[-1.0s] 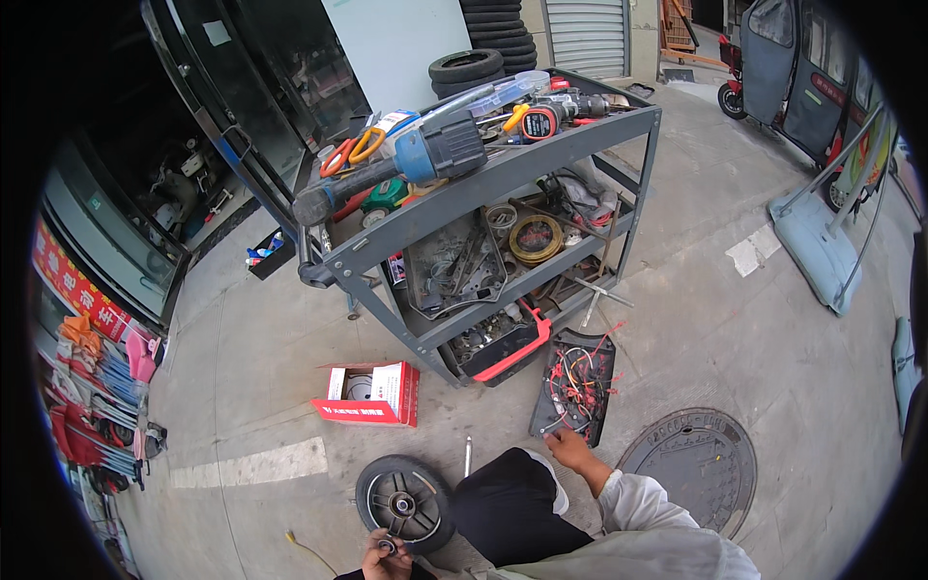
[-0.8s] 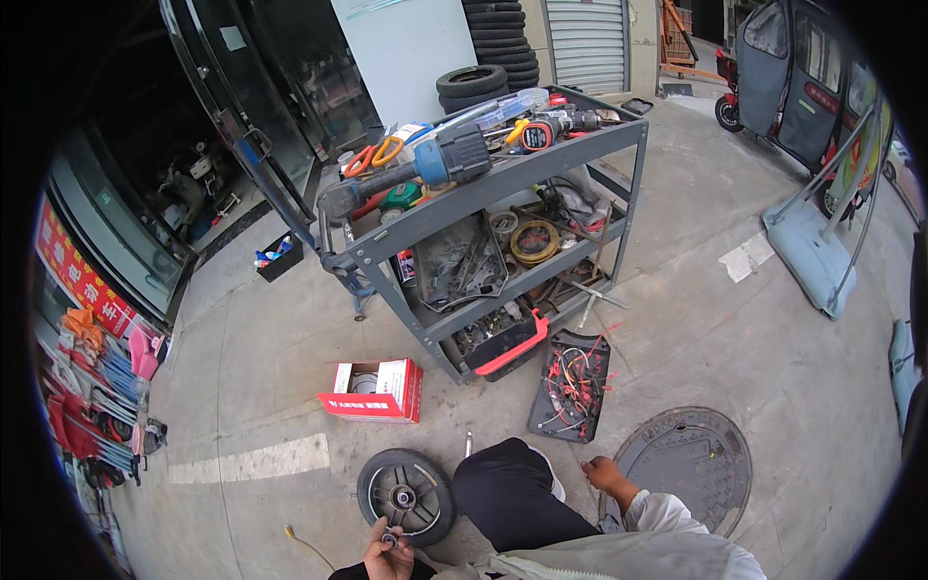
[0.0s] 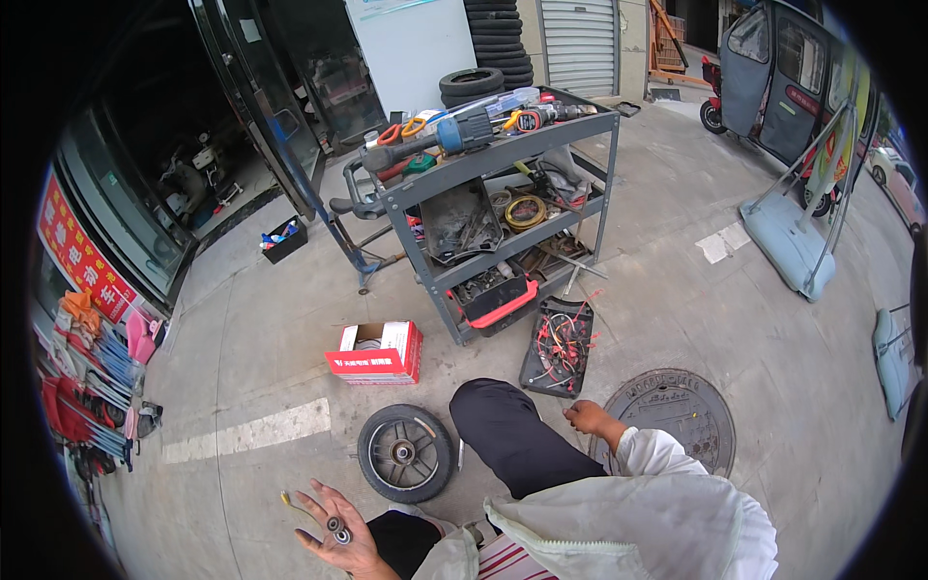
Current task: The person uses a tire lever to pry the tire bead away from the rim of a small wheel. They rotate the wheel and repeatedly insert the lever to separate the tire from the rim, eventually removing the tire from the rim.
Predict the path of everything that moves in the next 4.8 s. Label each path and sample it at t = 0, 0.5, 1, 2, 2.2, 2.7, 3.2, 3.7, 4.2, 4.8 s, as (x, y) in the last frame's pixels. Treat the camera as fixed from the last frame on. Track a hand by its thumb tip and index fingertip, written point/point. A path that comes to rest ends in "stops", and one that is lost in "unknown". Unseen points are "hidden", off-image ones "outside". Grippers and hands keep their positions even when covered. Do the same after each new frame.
metal-handled sledge hammer: hidden hidden (454, 106) (463, 96) (514, 62) (626, 267) (420, 377) (397, 404) stops
small steel ball bearing: (335, 525) hidden hidden hidden hidden (383, 534) (409, 524) (403, 477) (415, 463) (415, 460)
left hand: (299, 528)/(299, 492) (295, 509)/(305, 499) (291, 485)/(300, 477) (293, 474)/(306, 469) (293, 487)/(305, 479) (373, 521)/(371, 515) (405, 528)/(405, 522) (397, 474)/(396, 474) (410, 460)/(406, 462) (409, 457)/(405, 459)
right hand: (563, 412)/(571, 418) (584, 274)/(589, 276) (484, 96)/(483, 89) (487, 97)/(503, 89) (534, 74)/(557, 79) (612, 260)/(621, 285) (410, 389)/(434, 403) (384, 398)/(390, 405) stops

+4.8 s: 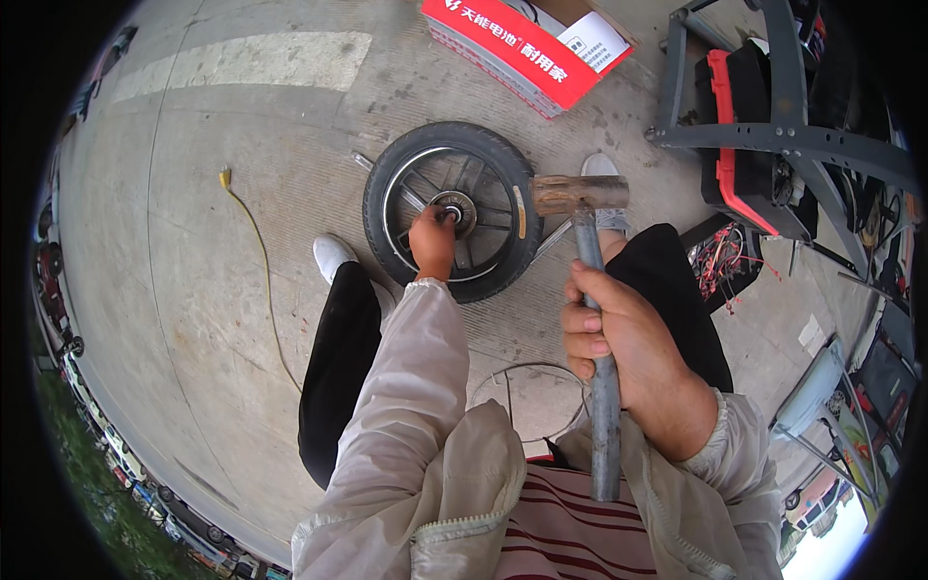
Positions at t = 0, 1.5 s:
metal-handled sledge hammer: (594, 290) (526, 307)
small steel ball bearing: (451, 215) (301, 399)
left hand: (452, 217)/(441, 211) (150, 306)/(158, 288)
right hand: (578, 265)/(578, 300) (509, 319)/(524, 321)

